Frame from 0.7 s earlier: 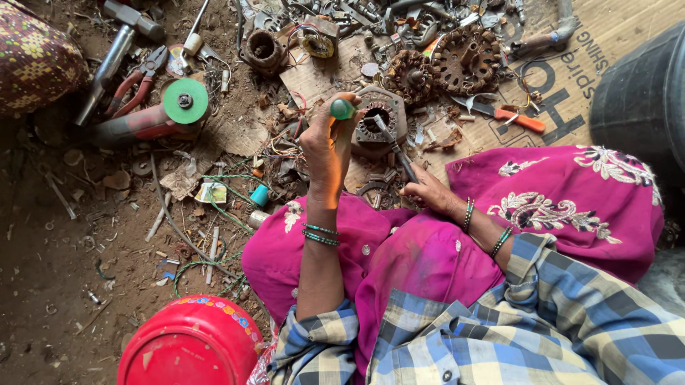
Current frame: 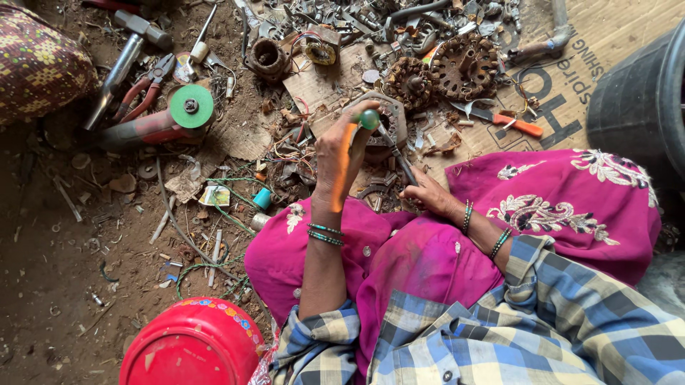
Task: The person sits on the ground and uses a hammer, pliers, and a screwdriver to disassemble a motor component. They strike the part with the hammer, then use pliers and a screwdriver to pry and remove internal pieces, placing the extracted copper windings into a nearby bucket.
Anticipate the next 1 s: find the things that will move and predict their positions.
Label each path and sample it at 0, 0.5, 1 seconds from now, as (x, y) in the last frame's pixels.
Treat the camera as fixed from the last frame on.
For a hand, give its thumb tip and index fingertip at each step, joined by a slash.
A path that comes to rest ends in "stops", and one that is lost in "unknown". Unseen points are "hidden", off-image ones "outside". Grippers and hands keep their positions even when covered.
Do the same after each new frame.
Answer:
green-handled screwdriver: (368, 121) (385, 131) (304, 104)
dark metal pliers: (405, 166) (512, 181) (443, 138)
left hand: (376, 122)/(374, 102) (382, 132)/(386, 108) (324, 105)/(314, 90)
right hand: (404, 193)/(406, 182) (462, 185)/(491, 158) (438, 173)/(458, 149)

